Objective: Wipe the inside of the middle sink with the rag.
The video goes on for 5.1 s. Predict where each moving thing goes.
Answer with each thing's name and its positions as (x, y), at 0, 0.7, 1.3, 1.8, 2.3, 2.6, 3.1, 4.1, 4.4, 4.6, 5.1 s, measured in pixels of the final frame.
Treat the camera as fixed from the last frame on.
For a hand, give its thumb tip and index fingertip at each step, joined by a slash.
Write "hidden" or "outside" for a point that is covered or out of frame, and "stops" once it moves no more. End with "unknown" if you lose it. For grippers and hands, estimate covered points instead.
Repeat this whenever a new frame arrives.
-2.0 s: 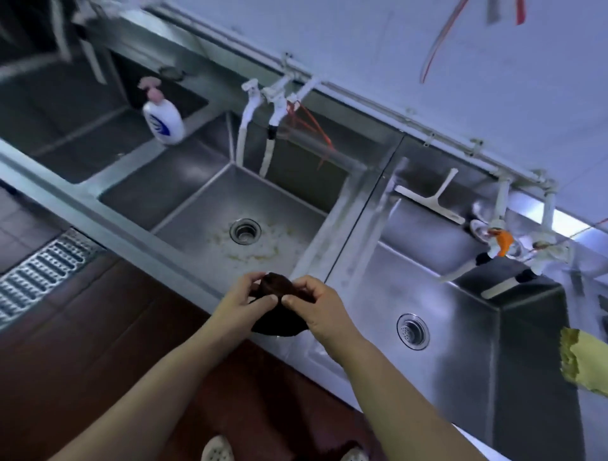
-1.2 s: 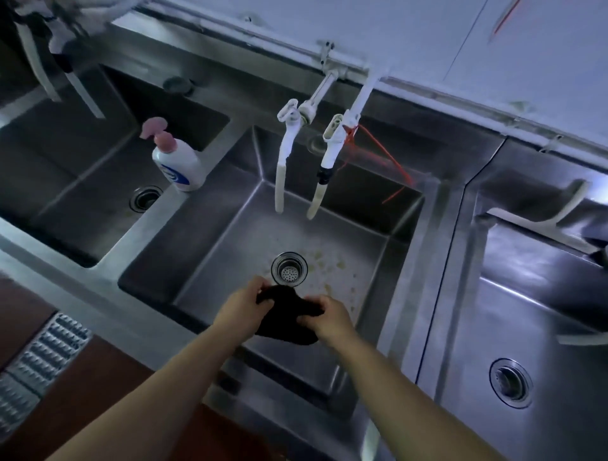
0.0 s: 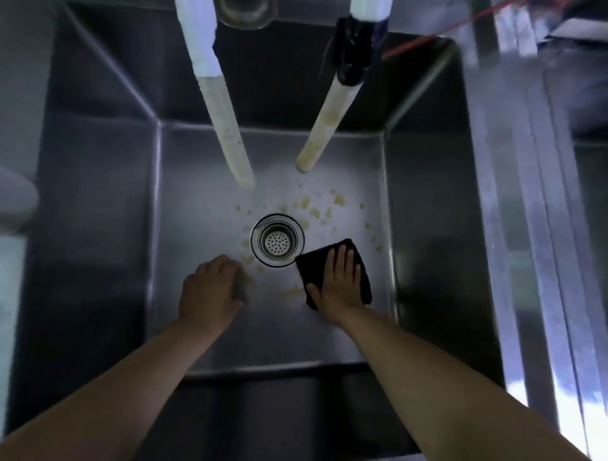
dark brown rag: (333, 273) (362, 232) (349, 185) (337, 233) (325, 168) (309, 203) (329, 160) (303, 154) (210, 154) (185, 167) (309, 178)
left hand: (240, 304)/(235, 267) (244, 308)/(228, 251) (244, 311)/(227, 250) (242, 308)/(226, 249) (239, 305)/(226, 248) (241, 308)/(225, 249) (239, 307)/(224, 249) (240, 307)/(222, 248) (238, 305)/(220, 248) (239, 307)/(216, 248) (247, 297)/(224, 248)
right hand: (310, 278)/(333, 247) (341, 231)/(368, 205) (325, 192)/(343, 160) (316, 236)/(332, 205) (302, 167)/(322, 139) (292, 209)/(289, 181) (301, 163)/(326, 136) (281, 152)/(310, 133) (181, 157)/(200, 126) (157, 181)/(157, 148) (286, 182)/(294, 152)

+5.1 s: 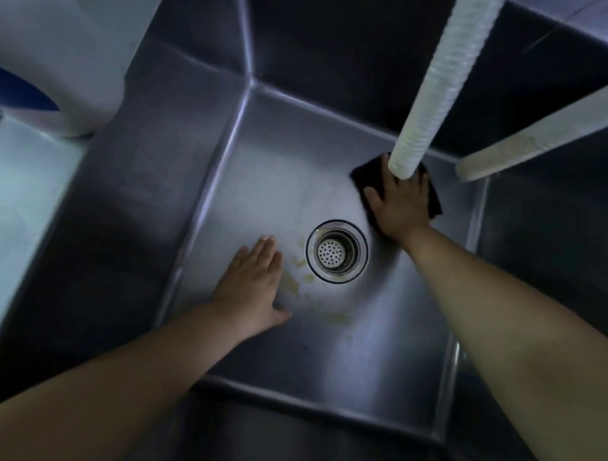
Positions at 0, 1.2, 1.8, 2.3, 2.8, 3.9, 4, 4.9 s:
dark brown rag: (396, 193) (274, 249) (300, 306) (296, 296) (385, 233) (266, 198) (253, 217) (214, 335)
left hand: (292, 307)/(282, 242) (209, 309)/(193, 303) (200, 309)/(183, 302) (208, 311)/(189, 301) (203, 315)/(186, 301) (197, 307)/(183, 294) (197, 307)/(183, 296) (175, 294)/(176, 281)
right hand: (368, 190)/(388, 159) (254, 280)/(246, 237) (279, 337)/(270, 294) (278, 327)/(266, 283) (359, 238)/(373, 202) (233, 210)/(244, 170) (222, 232)/(227, 191) (188, 367)/(165, 334)

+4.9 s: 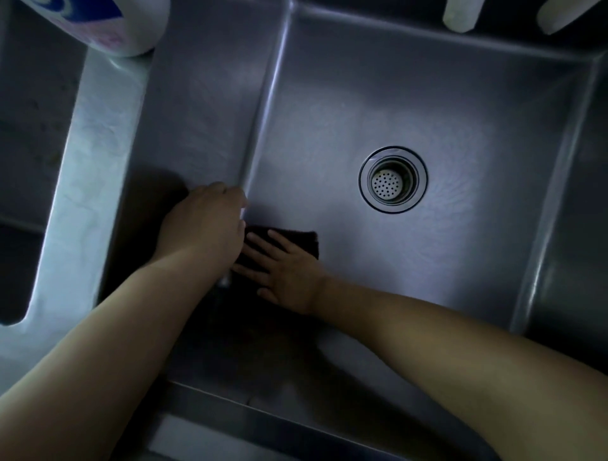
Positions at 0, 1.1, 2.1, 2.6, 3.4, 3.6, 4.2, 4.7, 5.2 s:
dark brown rag: (277, 261) (342, 245) (465, 207) (508, 222) (441, 223) (422, 188) (412, 192) (419, 180) (421, 173)
left hand: (240, 215)/(240, 204) (270, 240)/(259, 221) (335, 243)/(361, 197) (332, 252)/(360, 200) (335, 245)/(361, 197) (336, 240)/(361, 195) (331, 244)/(359, 191) (347, 248)/(360, 194) (363, 232)/(384, 168)
right hand: (258, 287)/(237, 260) (324, 271)/(314, 229) (421, 204)/(462, 171) (467, 222)/(511, 187) (403, 216)/(440, 185) (385, 195)/(396, 168) (373, 193)/(384, 183) (399, 199)/(393, 198) (369, 214)/(382, 171)

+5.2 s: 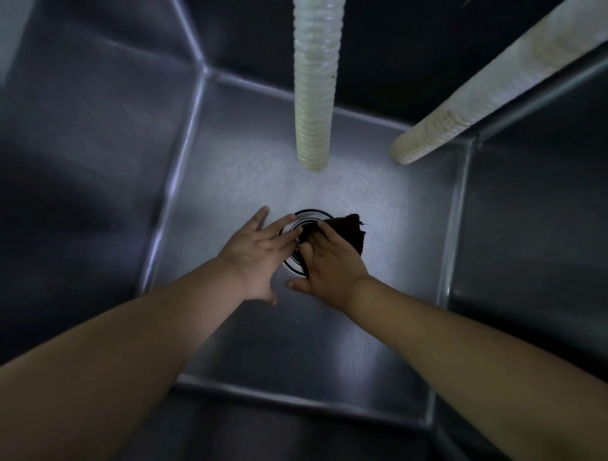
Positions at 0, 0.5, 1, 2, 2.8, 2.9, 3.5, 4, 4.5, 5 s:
dark brown rag: (335, 238) (334, 248) (337, 240) (336, 248) (386, 215) (376, 178) (269, 151) (426, 213) (393, 270) (365, 236)
left hand: (281, 299)/(301, 232) (283, 300)/(305, 229) (282, 302)/(305, 230) (280, 304)/(303, 234) (267, 314)/(251, 234) (268, 314)/(251, 233) (268, 310)/(249, 231) (268, 314)/(250, 233) stops
right hand: (286, 280)/(300, 233) (289, 276)/(307, 249) (303, 261)/(309, 249) (287, 266)/(304, 243) (359, 208)/(377, 186) (346, 172)/(370, 142) (240, 168)/(250, 122) (391, 211)/(419, 180) (360, 261)/(390, 232) (331, 247)/(344, 208)

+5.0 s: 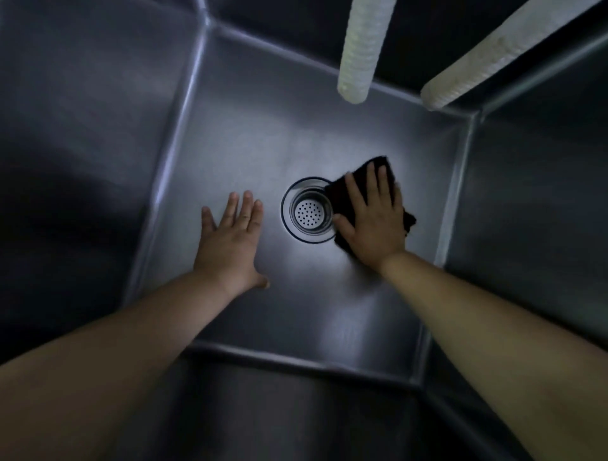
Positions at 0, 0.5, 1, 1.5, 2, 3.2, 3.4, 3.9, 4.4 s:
dark brown rag: (370, 205) (422, 175) (331, 283) (404, 266) (261, 328) (246, 214) (306, 153) (325, 303) (232, 157)
left hand: (270, 282)/(257, 198) (271, 285)/(257, 198) (269, 282)/(257, 196) (269, 283)/(257, 197) (265, 265)/(259, 194) (174, 222)/(175, 212) (183, 211)/(180, 211) (170, 217)/(167, 211) (172, 202)/(169, 199)
right hand: (335, 216)/(349, 178) (394, 167)/(423, 138) (307, 306)/(303, 260) (369, 270)/(395, 230) (254, 358)/(227, 333) (228, 241)/(220, 192) (279, 165)/(288, 122) (300, 328)/(299, 278) (210, 178)/(207, 131)

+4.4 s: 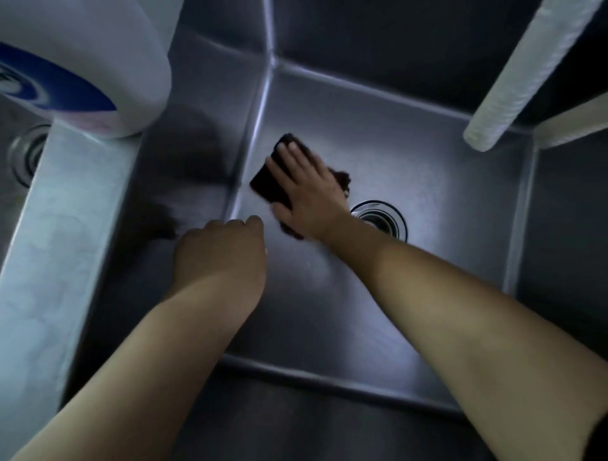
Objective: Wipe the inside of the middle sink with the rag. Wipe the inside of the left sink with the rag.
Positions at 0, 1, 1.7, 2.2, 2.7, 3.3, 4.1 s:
dark brown rag: (296, 183) (434, 339) hidden outside (12, 246) (106, 138) (147, 81)
left hand: (259, 233)/(254, 229) (276, 269)/(283, 247) unknown
right hand: (276, 204)/(274, 160) (449, 341)/(437, 299) unknown

